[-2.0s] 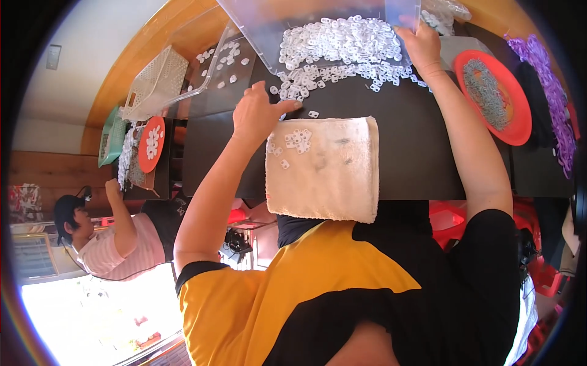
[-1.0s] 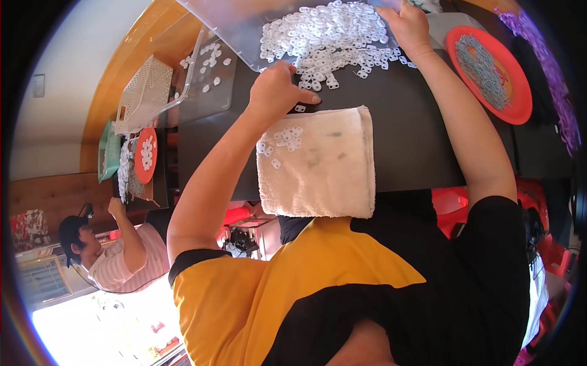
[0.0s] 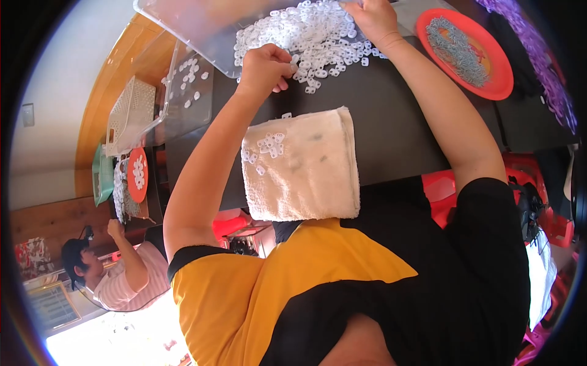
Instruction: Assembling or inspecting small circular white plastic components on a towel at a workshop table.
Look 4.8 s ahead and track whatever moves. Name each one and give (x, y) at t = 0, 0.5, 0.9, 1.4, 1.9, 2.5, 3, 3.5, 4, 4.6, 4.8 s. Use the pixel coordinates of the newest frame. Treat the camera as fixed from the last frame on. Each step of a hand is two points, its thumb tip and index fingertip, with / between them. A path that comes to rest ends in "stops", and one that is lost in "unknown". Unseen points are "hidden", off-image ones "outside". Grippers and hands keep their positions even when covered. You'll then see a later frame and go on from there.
clear plastic bin of white parts: (261, 23) (257, 17) (262, 13) (262, 13) (256, 8) (258, 17) (253, 9) (257, 22) (254, 20) stops
left hand: (297, 67)/(290, 61) (311, 41)/(309, 36) (355, 61)/(358, 46) (382, 61)/(397, 55) (300, 24)/(307, 20) (344, 68)/(335, 28) (312, 20)/outside (304, 101)/(291, 51) (303, 34)/(275, 7) (328, 41)/(307, 10) (324, 37)/(307, 9)

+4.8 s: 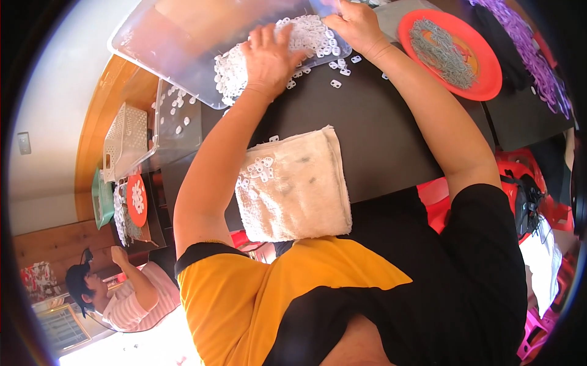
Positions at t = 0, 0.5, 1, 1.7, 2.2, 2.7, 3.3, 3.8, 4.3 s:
clear plastic bin of white parts: (234, 38) (239, 39) (262, 57) (257, 60) stops
left hand: (307, 52)/(288, 25) (244, 115)/(238, 109) (289, 194)/(279, 163) (302, 159)/(291, 132) (302, 162)/(291, 136) (300, 164)/(289, 138) (292, 168)/(281, 145) stops
right hand: (328, 15)/(326, 7) (330, 15)/(330, 4) (330, 9)/outside (367, 65)/(355, 63) (374, 64)/(364, 63) (372, 60)/(357, 60) (378, 69)/(360, 68) (388, 64)/(377, 59) (392, 62)/(383, 59)

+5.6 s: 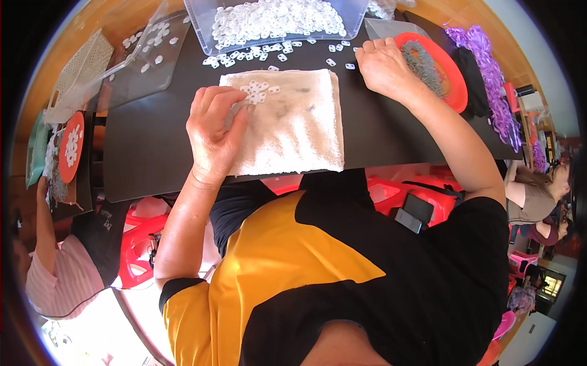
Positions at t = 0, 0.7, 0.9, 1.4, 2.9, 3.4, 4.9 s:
left hand: (244, 109)/(243, 99) (239, 108)/(238, 98) (238, 109)/(237, 99) (243, 109)/(240, 101) (261, 81)/(266, 88) (264, 83)/(268, 90) (271, 71)/(279, 77)
right hand: (368, 64)/(369, 60) (367, 65)/(365, 63) (360, 63)/(363, 61) (362, 66)/(363, 62) (283, 89)/(281, 82) (285, 84)/(284, 83) (291, 75)/(285, 70)

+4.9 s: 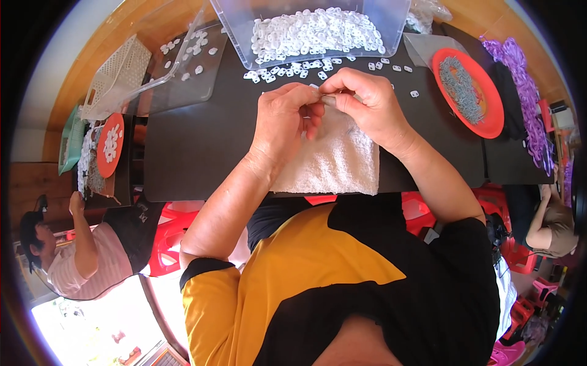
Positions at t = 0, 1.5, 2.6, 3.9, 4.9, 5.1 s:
small white plastic piece: (321, 95) hidden (313, 76) (313, 84) stops
left hand: (313, 91)/(321, 97) (290, 136)/(292, 119) (309, 83)/(315, 82) (306, 87)/(307, 87) stops
right hand: (333, 96)/(327, 91) (340, 103)/(340, 98) (320, 79)/(317, 76) (327, 85)/(323, 83) stops

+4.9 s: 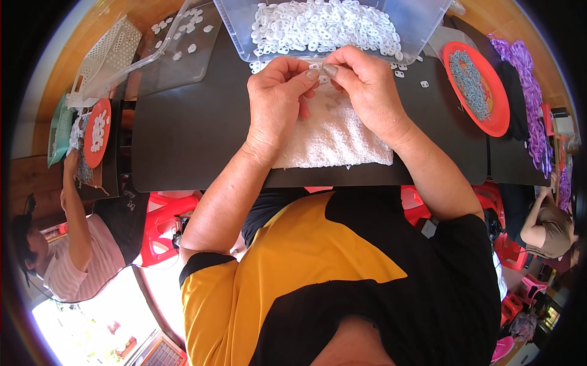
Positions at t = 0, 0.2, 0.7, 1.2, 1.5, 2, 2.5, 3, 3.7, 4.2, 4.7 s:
small white plastic piece: (320, 70) (320, 70) (315, 74) (319, 73) (320, 78) (313, 47) (303, 21) hidden hidden hidden hidden
small white plastic piece: hidden hidden hidden hidden hidden hidden hidden hidden hidden (350, 80) (335, 62)
small metal ring: hidden hidden hidden hidden hidden (325, 77) (317, 69) (312, 68) stops
left hand: (312, 71)/(312, 74) (315, 72)/(313, 72) (312, 75)/(312, 77) (312, 73)/(312, 75) (314, 77)/(313, 80) (322, 79)/(317, 81) (317, 73)/(314, 74) stops
right hand: (332, 70)/(330, 67) (333, 72)/(329, 68) (327, 78)/(322, 76) (335, 74)/(325, 68) (331, 80)/(325, 77) (323, 50)/(317, 48) (308, 22)/(306, 18) (365, 58)/(355, 56) (351, 78)/(348, 76) (360, 85)/(358, 80) (342, 58)/(336, 60)

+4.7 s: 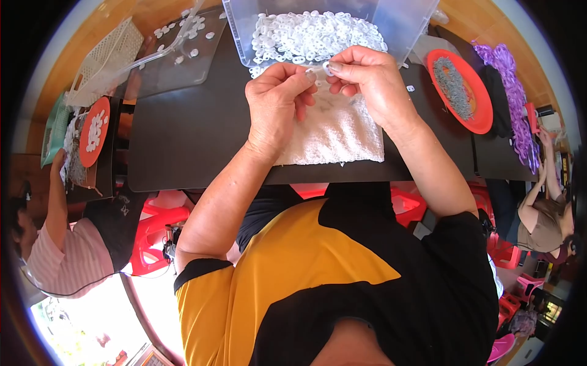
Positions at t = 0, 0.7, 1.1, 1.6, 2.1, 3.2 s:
small metal ring: (310, 71) (316, 75) (316, 80) (315, 82) (316, 83) (317, 75)
left hand: (309, 76)/(307, 76) (316, 76)/(314, 76) (316, 81)/(313, 79) (316, 84)/(308, 83) (315, 86)/(311, 82) (316, 90)/(312, 70)

